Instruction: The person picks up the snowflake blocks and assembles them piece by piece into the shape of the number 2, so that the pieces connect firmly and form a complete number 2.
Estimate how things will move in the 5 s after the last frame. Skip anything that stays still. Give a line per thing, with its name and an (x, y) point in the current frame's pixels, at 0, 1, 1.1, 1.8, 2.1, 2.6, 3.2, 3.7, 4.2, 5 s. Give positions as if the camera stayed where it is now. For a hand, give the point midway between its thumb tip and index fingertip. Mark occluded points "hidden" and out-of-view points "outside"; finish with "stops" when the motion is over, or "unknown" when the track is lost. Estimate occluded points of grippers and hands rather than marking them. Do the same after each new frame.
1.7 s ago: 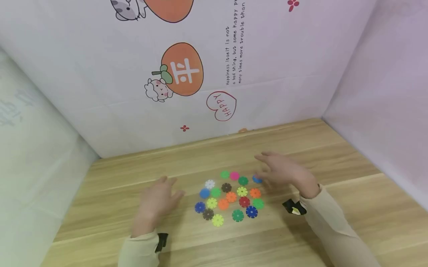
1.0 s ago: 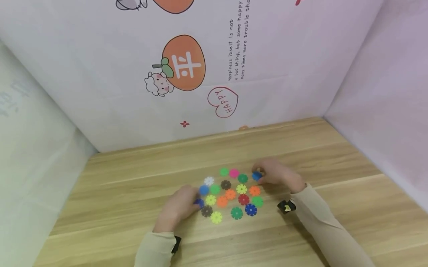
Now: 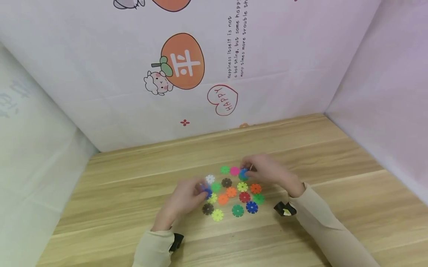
dark blue snowflake block: (207, 193) (214, 184) (214, 183) (216, 183) (216, 183) (212, 188) (208, 187) (208, 187) (207, 187) (207, 182)
light blue snowflake block: (244, 173) (223, 180) (223, 180) (222, 180) (222, 180) (220, 184) (218, 182) stops
orange snowflake block: (255, 188) (255, 188) (255, 188) (255, 188) (255, 188) (255, 188) (255, 188) (254, 188) (249, 183) (227, 178)
left hand: (212, 194) (216, 181) (216, 181) (218, 181) (218, 180) (228, 187) (222, 188) (222, 187) stops
right hand: (247, 174) (227, 184) (227, 184) (225, 183) (225, 183) (225, 184) (251, 183) (257, 190) (254, 182) (230, 183)

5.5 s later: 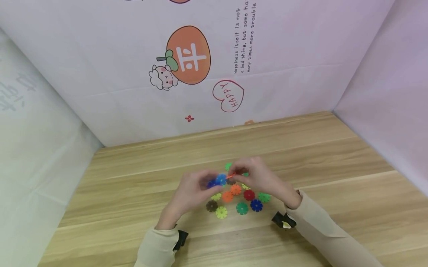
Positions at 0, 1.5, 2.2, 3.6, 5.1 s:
dark blue snowflake block: (212, 183) (209, 173) (208, 172) (207, 176) (206, 183)
light blue snowflake block: (221, 179) (218, 169) (217, 169) (217, 171) hidden
orange snowflake block: (231, 176) (227, 164) (228, 165) (226, 169) (219, 177)
left hand: (228, 184) (224, 173) (224, 173) (222, 172) (226, 176)
right hand: (234, 180) (233, 163) (234, 167) (232, 167) (250, 194)

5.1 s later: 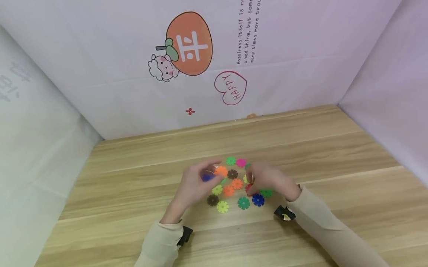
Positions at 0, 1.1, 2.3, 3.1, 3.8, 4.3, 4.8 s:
dark blue snowflake block: (207, 177) (206, 178) (208, 179) (214, 192) (212, 198) (207, 197) (205, 196)
orange snowflake block: (221, 172) (220, 169) (219, 172) (219, 172) (215, 176) stops
red snowflake block: (249, 189) (244, 178) (228, 173) (227, 169) (222, 173) (222, 174) (224, 177)
right hand: (253, 189) (248, 180) (231, 176) (231, 171) (230, 173) (247, 180) (251, 180)

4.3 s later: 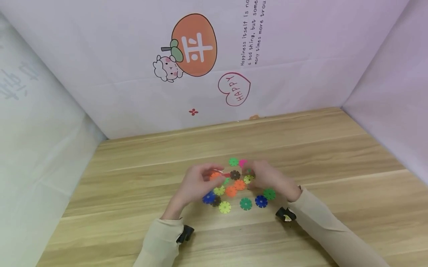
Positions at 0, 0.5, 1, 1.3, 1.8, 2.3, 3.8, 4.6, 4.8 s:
dark blue snowflake block: (209, 197) (208, 196) (204, 194) (204, 193) hidden hidden (212, 206) (211, 205) (210, 203)
orange snowflake block: (215, 177) (217, 178) (213, 175) (213, 175) (215, 176) (216, 176) (211, 183) (208, 181) (210, 185)
yellow snowflake block: (248, 179) (249, 179) (233, 172) (233, 172) (231, 173) (229, 169) (225, 173) (220, 172) (219, 171)
orange snowflake block: (239, 185) (239, 185) (239, 185) (239, 185) (239, 185) (239, 185) (239, 184) (233, 174) (232, 172)
right hand: (249, 181) (254, 181) (238, 172) (238, 172) (236, 174) (234, 169) (243, 188) (238, 175) (237, 174)

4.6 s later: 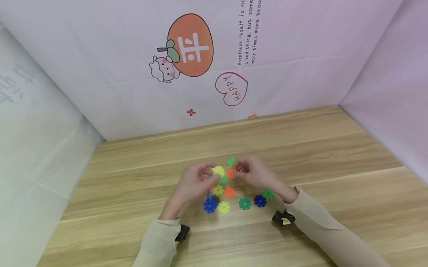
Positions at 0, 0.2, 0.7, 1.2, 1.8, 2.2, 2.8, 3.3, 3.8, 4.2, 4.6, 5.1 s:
orange snowflake block: (207, 181) (209, 186) (209, 187) (209, 186) (209, 186) (210, 184) (209, 183) (210, 192) stops
orange snowflake block: (231, 174) (230, 172) (229, 172) (229, 173) (228, 170) (228, 166) (228, 167) (226, 171) (224, 170) (224, 171) (226, 171) (222, 169)
dark green snowflake block: (245, 203) (245, 203) (245, 203) (245, 203) (245, 203) (245, 203) (245, 203) (245, 203) (245, 203) (241, 202) (242, 202) (237, 174)
right hand: (236, 175) (236, 174) (235, 175) (234, 176) (232, 173) (232, 170) (231, 171) (229, 174) (243, 203) (246, 207) (247, 207) (238, 181)

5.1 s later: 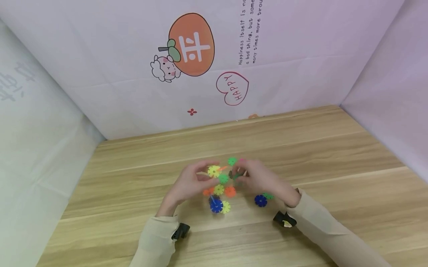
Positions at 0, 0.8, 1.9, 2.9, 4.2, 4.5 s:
dark blue snowflake block: (217, 205) (212, 208) (214, 214) (216, 221) stops
light blue snowflake block: (213, 199) (208, 201) (210, 206) (210, 213) stops
orange snowflake block: (209, 191) (205, 192) (207, 197) (204, 204) stops
yellow snowflake block: (213, 171) (212, 174) (215, 180) (206, 181) hidden (209, 189)
orange snowflake block: (223, 168) (222, 172) (225, 178) hidden hidden hidden
dark green snowflake block: (239, 174) (232, 172) (232, 175) (224, 175) (223, 176) (220, 174)
light green snowflake block: (268, 195) (268, 195) (268, 195) (268, 195) (267, 194) (251, 179)
right hand: (239, 181) (234, 171) (235, 173) (247, 177) (274, 193) (257, 177)

